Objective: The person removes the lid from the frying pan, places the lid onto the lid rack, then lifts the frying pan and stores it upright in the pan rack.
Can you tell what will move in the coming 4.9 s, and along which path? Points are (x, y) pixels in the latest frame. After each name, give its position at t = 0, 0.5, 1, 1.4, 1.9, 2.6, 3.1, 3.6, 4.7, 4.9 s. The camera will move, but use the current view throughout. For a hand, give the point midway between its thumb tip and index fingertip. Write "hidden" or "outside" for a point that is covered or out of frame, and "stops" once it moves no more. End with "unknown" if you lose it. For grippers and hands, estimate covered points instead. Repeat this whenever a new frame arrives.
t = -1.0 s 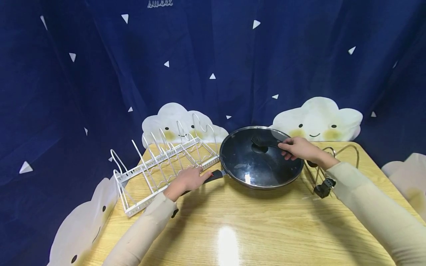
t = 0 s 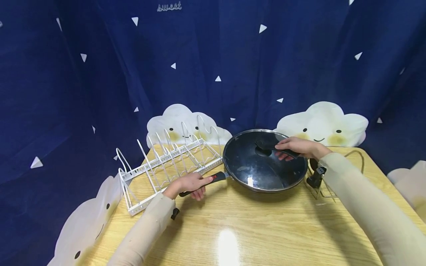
glass lid with black handle: (265, 160) (265, 159) (266, 160) (266, 160) (267, 158) (265, 153) (268, 146) (277, 139) (324, 129) (337, 128)
left hand: (210, 185) (209, 186) (210, 186) (209, 185) (209, 186) (209, 185) (212, 177) (221, 164) (264, 159) (272, 159)
right hand: (277, 149) (275, 151) (276, 152) (275, 152) (275, 151) (272, 147) (276, 144) (283, 143) (319, 149) (327, 149)

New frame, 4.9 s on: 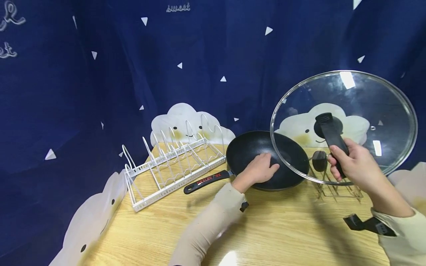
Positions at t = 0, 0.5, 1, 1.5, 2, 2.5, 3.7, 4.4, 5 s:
glass lid with black handle: (341, 128) (364, 125) (377, 124) (387, 125) (393, 126) (393, 131) (376, 142) (369, 149) (367, 152)
left hand: (276, 158) (296, 154) (311, 157) (319, 158) (327, 160) stops
right hand: (331, 148) (353, 145) (364, 145) (369, 145) (373, 145) (373, 147) (359, 156) (353, 162) (349, 165)

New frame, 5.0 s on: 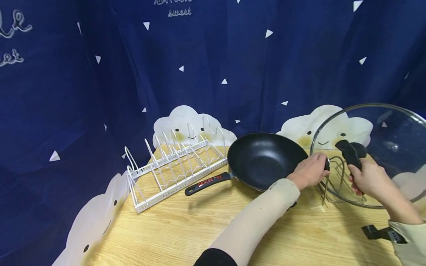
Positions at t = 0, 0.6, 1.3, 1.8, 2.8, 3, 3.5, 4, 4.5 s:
left hand: (329, 165) (329, 165) (329, 165) (329, 166) (328, 166) (328, 167) (312, 165) (280, 162) (245, 166)
right hand: (351, 167) (345, 168) (340, 167) (335, 170) (335, 169) (336, 167) (344, 160) (331, 162) (298, 175)

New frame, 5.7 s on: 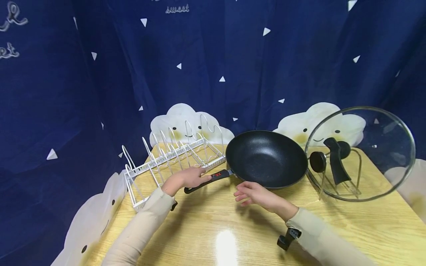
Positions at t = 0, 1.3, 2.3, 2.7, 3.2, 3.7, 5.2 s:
black frying pan: (267, 160) (266, 159) (263, 155) (263, 154) stops
left hand: (210, 174) (208, 185) (224, 196) (229, 197) (238, 199) (247, 203) (271, 205)
right hand: (239, 188) (222, 174) (231, 180) (234, 181) (240, 182) (244, 183) (259, 185)

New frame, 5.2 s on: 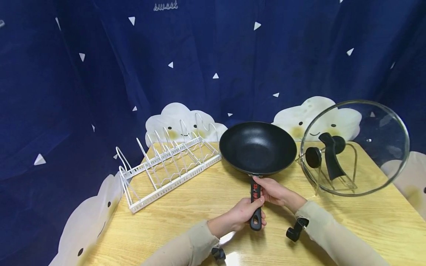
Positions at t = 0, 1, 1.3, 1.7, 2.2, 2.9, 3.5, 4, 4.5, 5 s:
black frying pan: (258, 149) (258, 148) (257, 148) (257, 149) (257, 149) (260, 147) (260, 136) (265, 124) (270, 116) (267, 108)
right hand: (254, 183) (254, 179) (255, 177) (255, 179) (254, 181) (255, 180) (255, 176) (256, 169) (259, 164) (255, 164)

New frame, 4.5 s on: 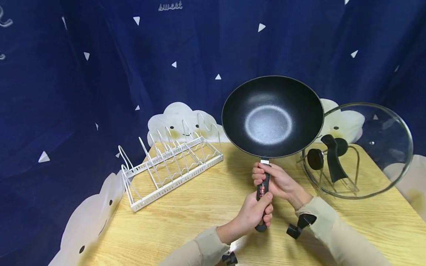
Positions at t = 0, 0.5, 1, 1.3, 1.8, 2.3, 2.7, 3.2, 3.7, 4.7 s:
black frying pan: (273, 117) (270, 110) (262, 98) (252, 95) (239, 96) (238, 96) (232, 92) (221, 97) (212, 101) (202, 113)
left hand: (273, 198) (273, 198) (268, 193) (268, 193) (264, 192) (259, 193) (260, 189) (258, 187) (254, 185) (249, 187)
right hand: (261, 165) (257, 165) (249, 163) (247, 162) (241, 164) (237, 164) (236, 161) (233, 164) (228, 165) (222, 170)

